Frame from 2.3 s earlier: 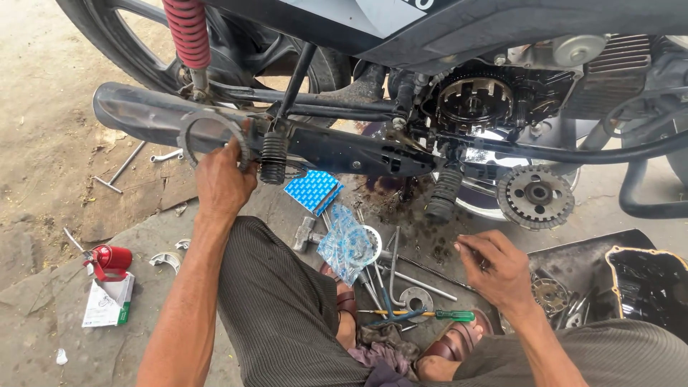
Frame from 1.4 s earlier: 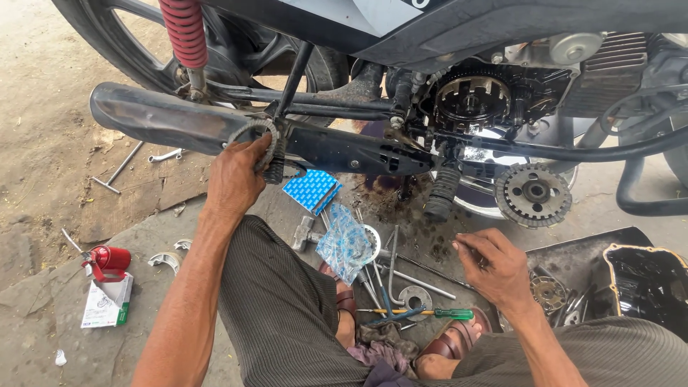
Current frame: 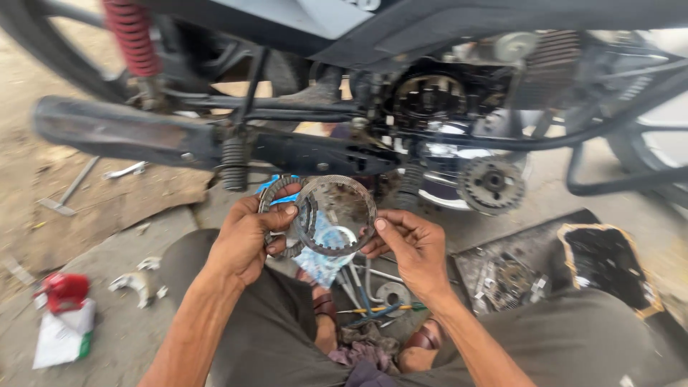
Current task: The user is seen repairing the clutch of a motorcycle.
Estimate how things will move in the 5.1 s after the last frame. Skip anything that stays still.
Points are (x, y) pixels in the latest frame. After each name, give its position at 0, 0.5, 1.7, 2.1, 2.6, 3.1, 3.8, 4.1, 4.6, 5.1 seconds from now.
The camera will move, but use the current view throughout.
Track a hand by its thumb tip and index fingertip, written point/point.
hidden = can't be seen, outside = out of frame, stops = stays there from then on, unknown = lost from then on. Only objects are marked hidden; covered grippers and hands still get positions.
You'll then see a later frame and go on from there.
smooth steel clutch ring: (335, 215) (453, 199) (498, 192) (498, 192) (495, 192) (494, 193) (510, 192) hidden hidden hidden
tabbed clutch friction ring: (285, 215) (409, 188) (441, 172) (439, 172) (436, 172) (432, 171) (453, 177) (469, 201) (498, 191) (500, 189)
tabbed clutch friction ring: (283, 217) (406, 189) (441, 174) (438, 174) (436, 174) (431, 173) (451, 179) (458, 193) (443, 176) (457, 188)
left hand: (294, 209)/(299, 190) (418, 184)/(422, 169) (476, 191)/(458, 165) (473, 193)/(456, 166) (468, 195)/(452, 168) (463, 190)/(444, 163) (456, 154)/(463, 156) (458, 172)/(472, 178) (471, 186)/(453, 174) (470, 183)/(475, 191)
right hand: (381, 224)/(372, 216) (499, 215)/(499, 198) (530, 204)/(539, 191) (529, 207)/(536, 193) (528, 206)/(532, 191) (527, 204)/(528, 190) (551, 206)/(551, 199) (509, 213)/(508, 201) (537, 202)/(538, 197) (540, 192)/(531, 188)

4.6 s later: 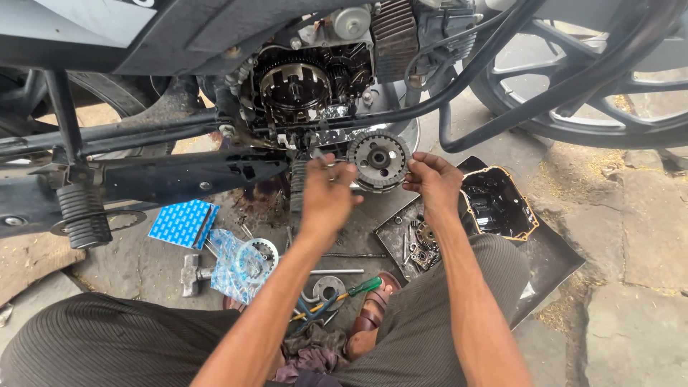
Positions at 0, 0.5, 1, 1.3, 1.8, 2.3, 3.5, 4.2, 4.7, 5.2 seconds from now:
toothed clutch hub: (378, 160) (380, 159) (383, 166) (389, 176) (203, 299) outside (136, 383) (183, 339) (177, 337) (184, 332)
smooth steel clutch ring: (98, 221) (98, 221) (98, 221) (98, 221) (98, 221) (101, 224) (152, 210) (253, 306) (244, 309) (245, 308)
tabbed clutch friction ring: (378, 161) (379, 159) (381, 165) (392, 174) (237, 287) outside (188, 360) hidden hidden hidden
tabbed clutch friction ring: (320, 163) (342, 169) (341, 173) (356, 183) (271, 243) (243, 339) (227, 312) (248, 271) (243, 276) (242, 290)
left hand: (347, 166)/(331, 158) (350, 162)/(359, 167) (354, 167)/(359, 170) (345, 158)/(366, 163) (174, 262)/(262, 225) outside/(203, 326) (116, 358)/(207, 284) (155, 316)/(231, 235) (147, 322)/(228, 236) (156, 306)/(228, 242)
right hand: (413, 162)/(413, 157) (412, 153)/(406, 150) (415, 155)/(408, 148) (423, 166)/(407, 160) (292, 248)/(288, 234) (117, 232)/(102, 215) (175, 215)/(174, 198) (281, 296)/(284, 279) (283, 295)/(293, 261) (306, 286)/(305, 276)

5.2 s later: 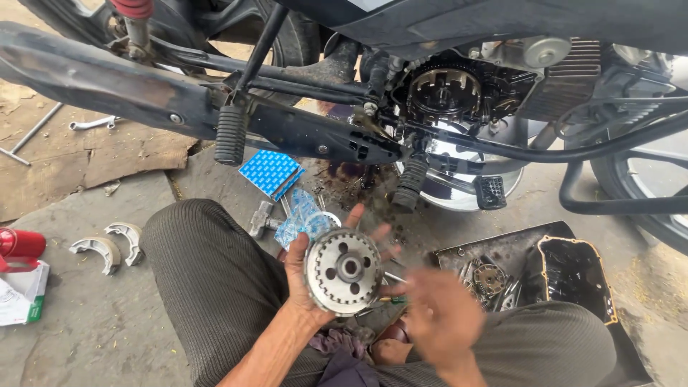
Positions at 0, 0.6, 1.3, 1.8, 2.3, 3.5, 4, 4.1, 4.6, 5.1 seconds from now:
toothed clutch hub: (344, 271) (353, 268) (355, 266) (352, 266) (330, 218) (279, 208) (290, 187) (286, 183) (261, 196) (276, 203)
tabbed clutch friction ring: (366, 256) (355, 268) (361, 265) (357, 266) (330, 218) hidden (290, 187) (286, 183) (261, 196) (276, 203)
silver clutch pressure plate: (324, 225) (324, 225) (324, 225) (324, 225) (324, 225) (324, 225) (324, 225) (324, 225) (320, 232) (360, 245)
left hand: (299, 237)/(362, 208) (335, 224)/(375, 230) (346, 222)/(378, 236) (357, 250)/(377, 243) (327, 211)/(351, 190) (287, 194)/(300, 204) (282, 180)/(311, 149) (277, 179)/(307, 145) (235, 185)/(280, 153) (245, 187)/(302, 162)
right hand: (414, 278)/(417, 269) (353, 323)/(350, 298) (344, 316)/(340, 293) (360, 312)/(391, 211) (352, 339)/(353, 329) (571, 357)/(579, 353) (393, 253)/(392, 240) (358, 251)/(357, 236) (322, 227)/(334, 226) (374, 243)/(358, 243)

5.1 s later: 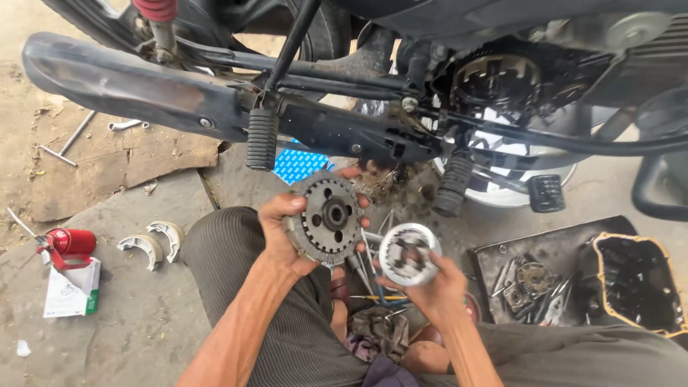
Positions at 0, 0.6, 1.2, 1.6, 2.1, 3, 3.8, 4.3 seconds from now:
toothed clutch hub: (327, 217) (354, 251) (353, 248) (357, 248) (337, 227) (355, 241) (357, 231) (358, 237)
silver clutch pressure plate: (410, 254) (383, 252) (375, 247) (375, 248) (349, 221) (362, 238) (367, 228) (367, 233)
dirty cloth rag: (378, 333) (378, 333) (378, 333) (378, 333) (372, 328) (421, 245) (375, 257) (375, 265)
left hand: (296, 202)/(352, 170) (352, 202)/(383, 219) (356, 216)/(396, 203) (356, 233)/(402, 211) (320, 203)/(363, 184) (339, 215)/(392, 203) (338, 186)/(366, 201) (346, 185)/(370, 206)
right hand: (425, 251)/(406, 250) (368, 310)/(399, 213) (342, 307)/(395, 208) (351, 310)/(396, 217) (386, 344)/(385, 328) (340, 284)/(333, 259) (352, 266)/(380, 231) (358, 278)/(372, 250)

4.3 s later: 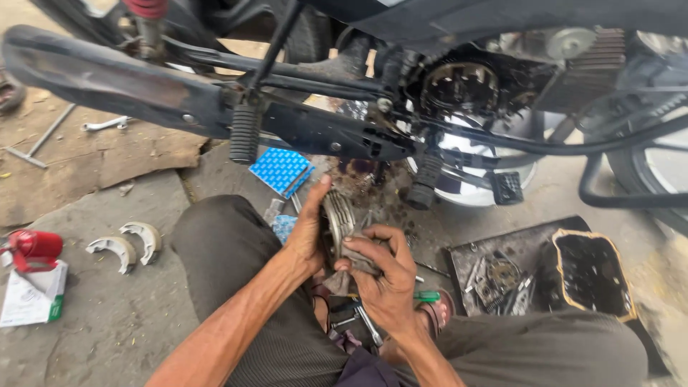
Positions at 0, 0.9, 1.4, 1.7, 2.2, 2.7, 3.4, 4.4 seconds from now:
toothed clutch hub: (338, 229) (360, 228) (367, 232) (370, 234) (377, 238) (401, 244) (399, 248) (389, 246)
dirty cloth rag: (355, 261) (350, 305) stops
small steel bolt: hidden hidden hidden hidden hidden (448, 245) (428, 246) hidden
left hand: (325, 179)/(348, 201) (358, 202)/(357, 211) unknown
right hand: (338, 266)/(350, 238) (559, 274)/(544, 259) (482, 298)/(482, 295) (485, 280)/(485, 280) (522, 274)/(526, 276) (459, 253)/(465, 240) (434, 263)/(441, 255) (418, 250)/(435, 258)

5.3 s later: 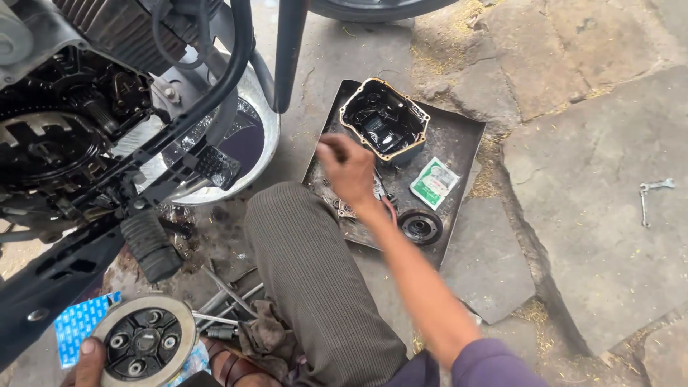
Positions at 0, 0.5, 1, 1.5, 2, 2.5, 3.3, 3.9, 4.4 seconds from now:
toothed clutch hub: hidden hidden hidden (139, 360) (132, 367) (132, 363) (137, 370) (139, 370) (162, 347)
small steel bolt: hidden hidden (353, 168) outside outside hidden hidden hidden hidden
right hand: (322, 152)/(320, 147) (364, 179)/(365, 181) (364, 175)/(363, 168) outside outside outside outside/(158, 367) (167, 378)/(180, 323) (197, 373)/(187, 334)

